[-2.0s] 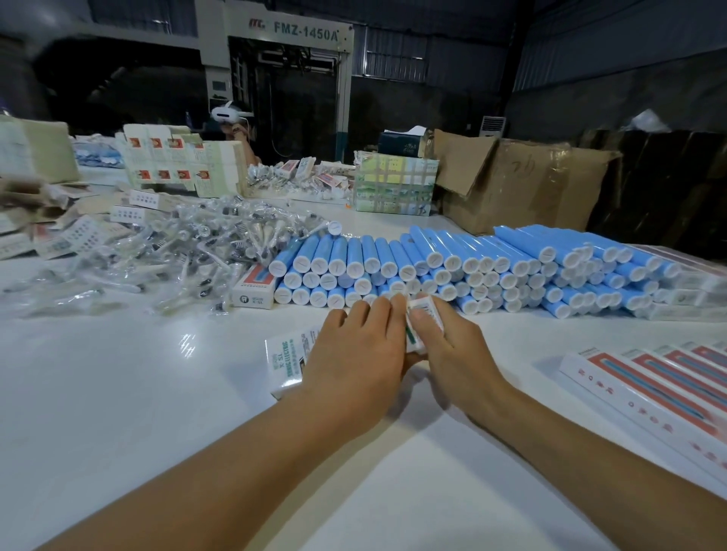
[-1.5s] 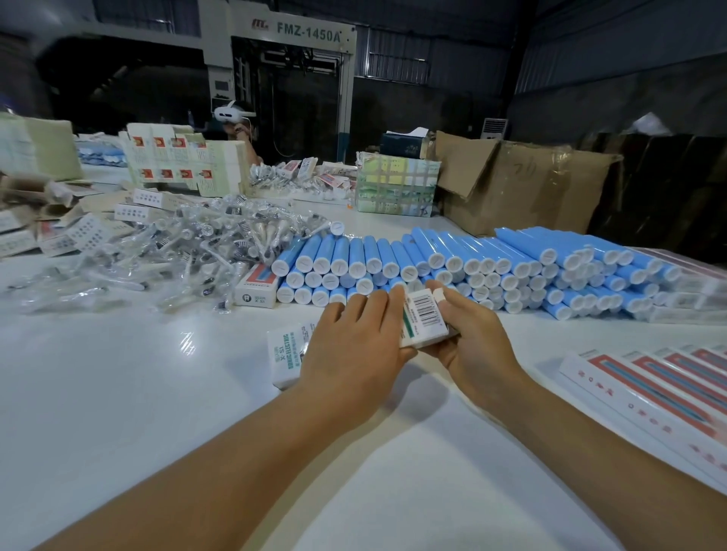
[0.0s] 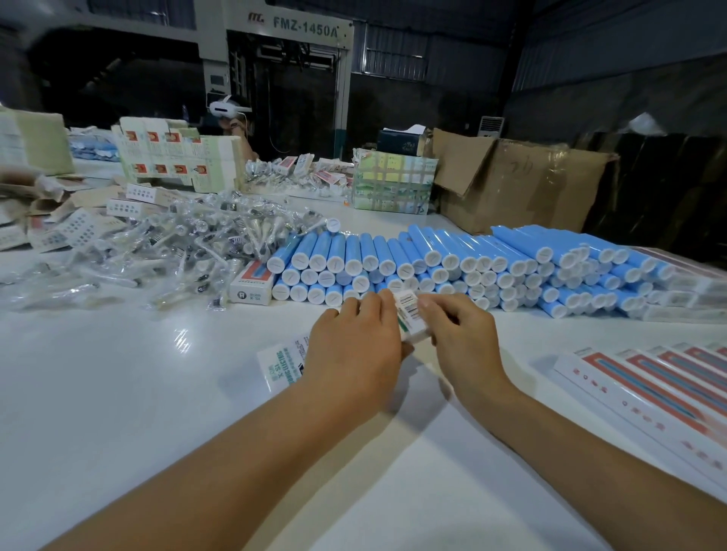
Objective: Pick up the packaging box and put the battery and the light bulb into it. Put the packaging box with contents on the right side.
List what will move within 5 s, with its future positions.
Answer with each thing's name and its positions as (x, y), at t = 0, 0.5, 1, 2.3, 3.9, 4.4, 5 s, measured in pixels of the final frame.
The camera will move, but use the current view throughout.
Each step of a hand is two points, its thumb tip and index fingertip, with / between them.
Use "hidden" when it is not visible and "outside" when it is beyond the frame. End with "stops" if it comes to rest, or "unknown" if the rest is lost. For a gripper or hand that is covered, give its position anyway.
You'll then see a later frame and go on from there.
white and red toothbrush box: (343, 343) (360, 318) (426, 302) hidden hidden hidden (611, 372)
white and red toothbrush box: hidden hidden hidden hidden hidden (394, 316) (374, 353)
left hand: (413, 325)/(389, 265) (329, 265)/(365, 271) (377, 316)/(387, 321) (413, 360)/(417, 375) unknown
right hand: (420, 296)/(410, 294) (358, 345)/(358, 277) (438, 314)/(433, 268) (406, 380)/(388, 375) unknown

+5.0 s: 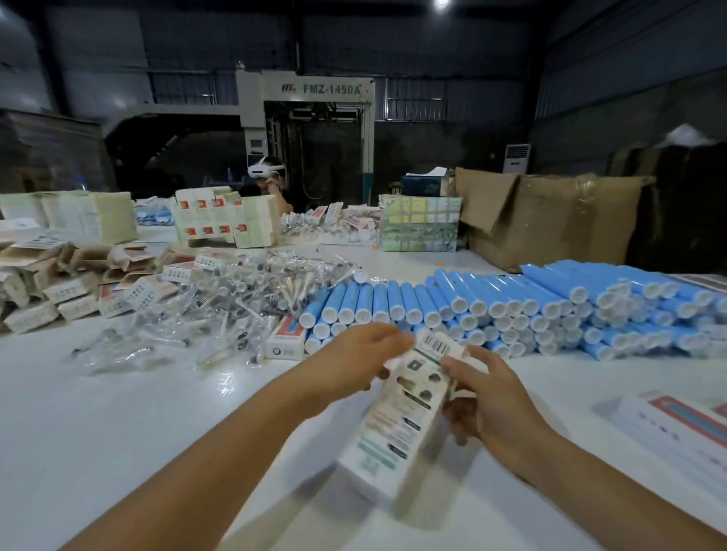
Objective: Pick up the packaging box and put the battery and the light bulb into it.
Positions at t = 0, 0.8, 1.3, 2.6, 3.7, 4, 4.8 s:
white and red toothbrush box: (403, 411) (358, 409) (368, 407) (374, 406) (363, 405) (358, 392) (362, 383)
brush head in clear wrapper: hidden hidden hidden hidden (324, 303) (498, 347) hidden
left hand: (416, 335)/(414, 343) (400, 405)/(402, 353) (401, 402)/(398, 356) (432, 404)/(412, 347) (407, 405)/(399, 348) (425, 381)/(404, 323) (421, 376)/(397, 315)
right hand: (438, 363)/(453, 346) (457, 301)/(451, 305) (430, 276)/(435, 272) (482, 324)/(469, 347) (329, 260)/(332, 275) (528, 336)/(529, 339) (490, 336)/(480, 334)

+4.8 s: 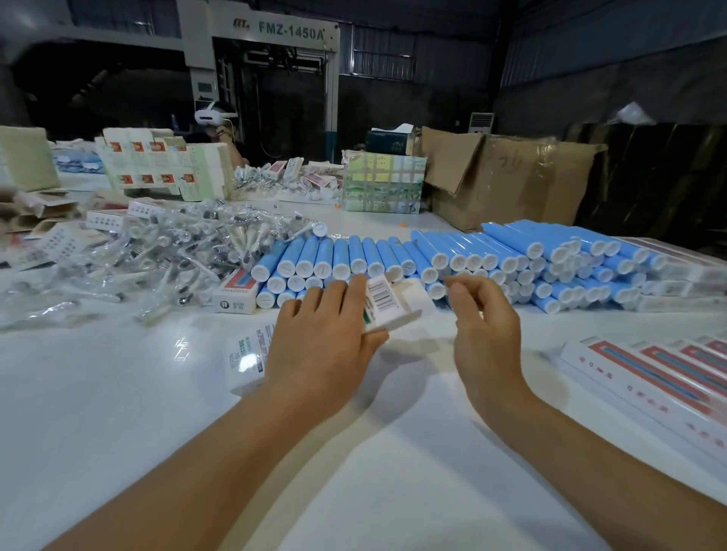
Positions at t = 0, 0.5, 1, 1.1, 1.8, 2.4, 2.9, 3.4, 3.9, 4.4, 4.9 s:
white and red toothbrush box: (320, 333) (314, 336) (321, 346) (322, 345) (334, 341) (333, 345) (337, 343) (330, 341) (332, 342) (327, 345) (325, 341)
left hand: (383, 324)/(359, 264) (379, 329)/(354, 270) (392, 343)/(367, 285) (387, 351)/(362, 294) (397, 329)/(379, 265) (389, 349)/(365, 294) (398, 345)/(369, 291) (388, 344)/(360, 290) (393, 340)/(365, 290) (378, 356)/(361, 294) (378, 341)/(351, 285)
right hand: (452, 284)/(444, 281) (400, 318)/(394, 292) (400, 314)/(402, 283) (401, 315)/(400, 301) (403, 299)/(389, 290) (409, 291)/(376, 299) (411, 306)/(390, 292) (414, 301)/(397, 280) (412, 309)/(401, 277) (410, 314)/(396, 278) (401, 312)/(392, 287)

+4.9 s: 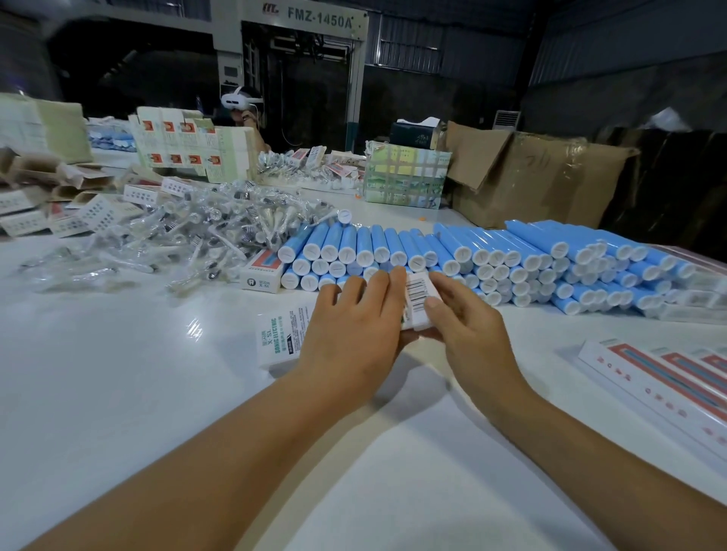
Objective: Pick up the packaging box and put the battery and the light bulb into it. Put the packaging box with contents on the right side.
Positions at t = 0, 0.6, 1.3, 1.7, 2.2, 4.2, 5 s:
white and red toothbrush box: (350, 322) (341, 324) (366, 285) (365, 295) (443, 306) hidden hidden
left hand: (401, 325)/(378, 269) (410, 323)/(382, 260) (342, 210)/(359, 207) (332, 243)/(370, 256) (353, 297)/(372, 312) unknown
right hand: (425, 299)/(418, 274) (422, 302)/(421, 296) (374, 328)/(383, 265) (374, 329)/(387, 272) (447, 330)/(446, 271) unknown

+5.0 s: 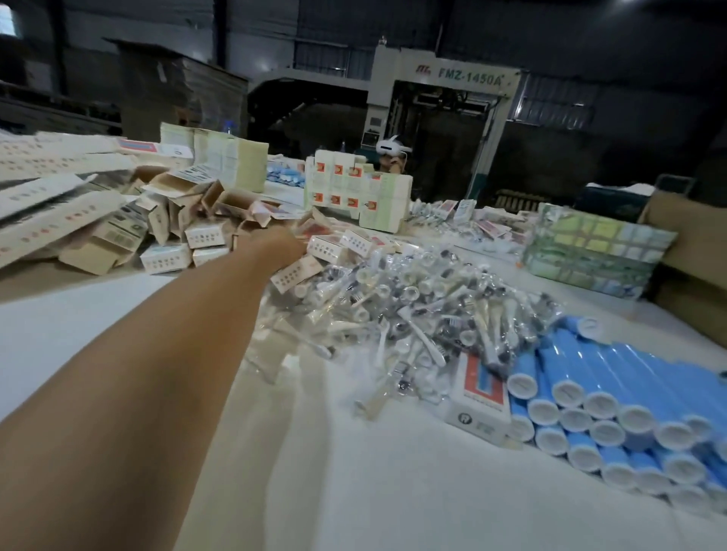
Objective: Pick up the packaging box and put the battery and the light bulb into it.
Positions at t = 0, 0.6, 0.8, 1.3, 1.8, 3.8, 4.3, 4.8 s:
white and red toothbrush box: hidden hidden (623, 442) outside outside hidden hidden hidden
brush head in clear wrapper: hidden hidden hidden hidden hidden (357, 369) (449, 408) (616, 479)

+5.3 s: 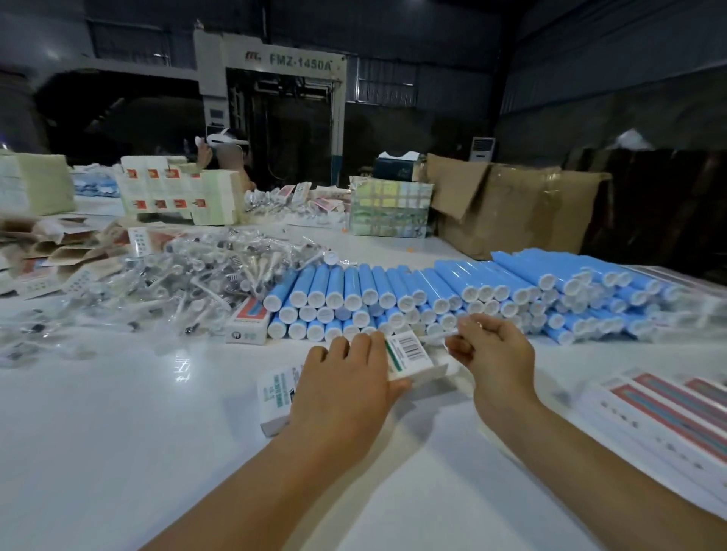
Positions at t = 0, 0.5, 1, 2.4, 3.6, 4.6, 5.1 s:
white and red toothbrush box: (344, 381) (344, 373) (336, 375) (357, 370) (356, 379) (340, 380) (342, 382)
left hand: (408, 370)/(379, 318) (406, 362)/(375, 313) (400, 359)/(369, 309) (415, 363)/(382, 311) (414, 385)/(380, 329) (409, 364)/(370, 311) (416, 364)/(374, 315)
right hand: (456, 322)/(464, 320) (454, 318)/(435, 327) (424, 345)/(419, 326) (435, 325)/(412, 331) (426, 348)/(401, 338) (415, 347)/(418, 344) (423, 336)/(414, 326)

